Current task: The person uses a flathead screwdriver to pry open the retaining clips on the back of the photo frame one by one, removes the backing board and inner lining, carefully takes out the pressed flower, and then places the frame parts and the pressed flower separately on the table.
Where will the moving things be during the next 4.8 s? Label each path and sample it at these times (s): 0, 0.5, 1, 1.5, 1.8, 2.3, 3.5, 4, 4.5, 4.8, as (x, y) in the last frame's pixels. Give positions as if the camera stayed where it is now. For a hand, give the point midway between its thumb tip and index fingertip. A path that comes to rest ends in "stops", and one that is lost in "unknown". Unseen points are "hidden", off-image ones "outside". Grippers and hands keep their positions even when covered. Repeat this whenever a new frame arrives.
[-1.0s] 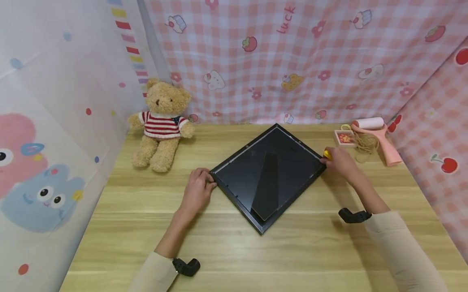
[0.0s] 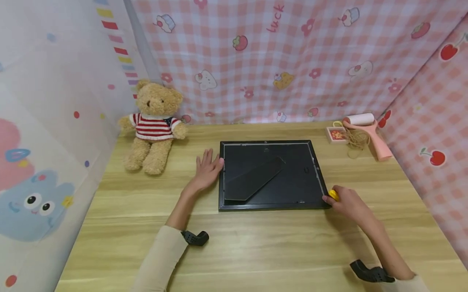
yellow-handled flathead screwdriver: (335, 195) (310, 168) (245, 164) (242, 171) (243, 172) (246, 175) (243, 176) (236, 180) (237, 176) (237, 175)
left hand: (221, 156) (225, 172) (227, 178) stops
right hand: (323, 196) (301, 156) (242, 161) (239, 164) (241, 165) (243, 171) (240, 172) (230, 177) (232, 173) (234, 172)

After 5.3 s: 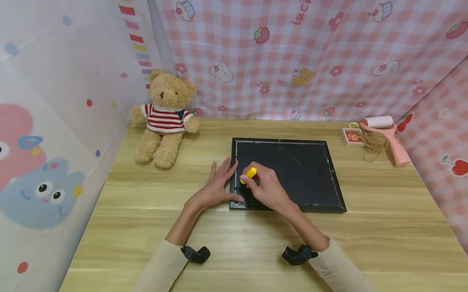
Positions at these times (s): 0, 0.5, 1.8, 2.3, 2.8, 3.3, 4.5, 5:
yellow-handled flathead screwdriver: (246, 178) (249, 174) (245, 158) (257, 150) (253, 149) (244, 145) hidden hidden
right hand: (240, 176) (244, 171) (239, 160) (254, 147) (249, 147) (238, 147) unknown

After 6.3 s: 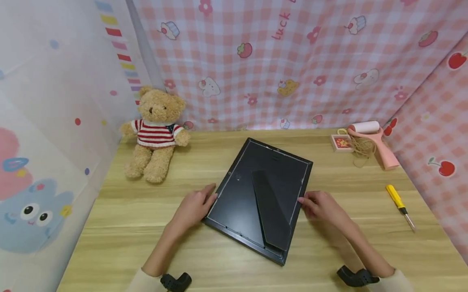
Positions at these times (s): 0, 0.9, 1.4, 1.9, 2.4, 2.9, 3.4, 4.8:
black backing board with stand: (262, 197) (256, 193) (255, 192) (254, 192) (254, 190) (253, 188) (259, 178) (350, 200)
left hand: (217, 187) (220, 176) (223, 172) (221, 171) (222, 177) (221, 179) (227, 163) (314, 180)
right hand: (297, 201) (269, 178) (255, 175) (252, 176) (254, 174) (283, 171) (290, 168) (368, 192)

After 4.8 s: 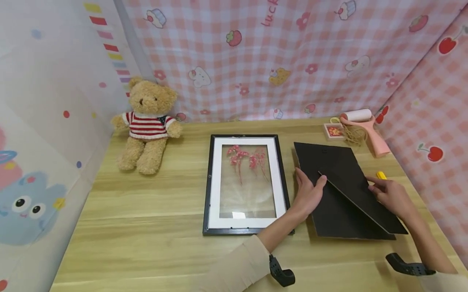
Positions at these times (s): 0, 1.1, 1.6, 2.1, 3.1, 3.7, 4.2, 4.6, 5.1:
small pink pressed flower sprig: (261, 160) (261, 160) (261, 160) (261, 160) (258, 158) (276, 143) (305, 129) stops
left hand: (305, 169) (308, 168) (294, 157) (215, 166) (214, 178) stops

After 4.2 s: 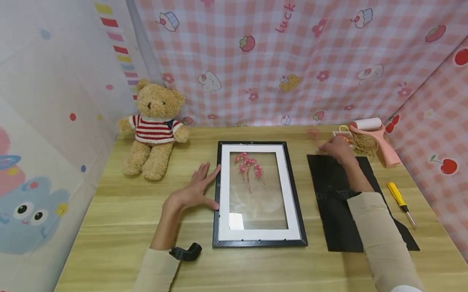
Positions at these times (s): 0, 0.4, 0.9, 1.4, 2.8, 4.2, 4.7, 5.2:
small pink pressed flower sprig: (259, 173) (259, 173) (259, 173) (259, 173) (300, 147) (312, 139) stops
larger pink pressed flower sprig: (245, 165) (245, 165) (245, 165) (245, 165) (245, 165) (245, 165) (240, 163) (263, 146)
right hand: (316, 151) (321, 150) (305, 147) (264, 178) (300, 159) (253, 180) (248, 185) (266, 168)

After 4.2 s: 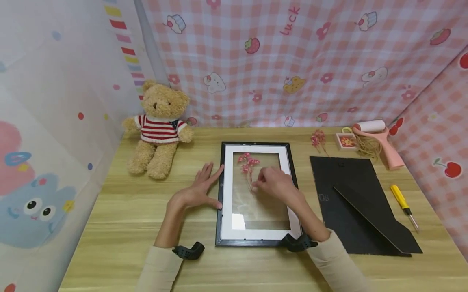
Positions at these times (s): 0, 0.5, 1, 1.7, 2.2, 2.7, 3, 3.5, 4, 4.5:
larger pink pressed flower sprig: (248, 165) (244, 164) (266, 147) (307, 135) stops
left hand: (222, 183) (223, 183) (223, 183) (223, 183) (225, 177) (227, 173) stops
right hand: (256, 181) (251, 186) (269, 168) (310, 152) (302, 153) (287, 173) (286, 174) (288, 175) (286, 175) (285, 177)

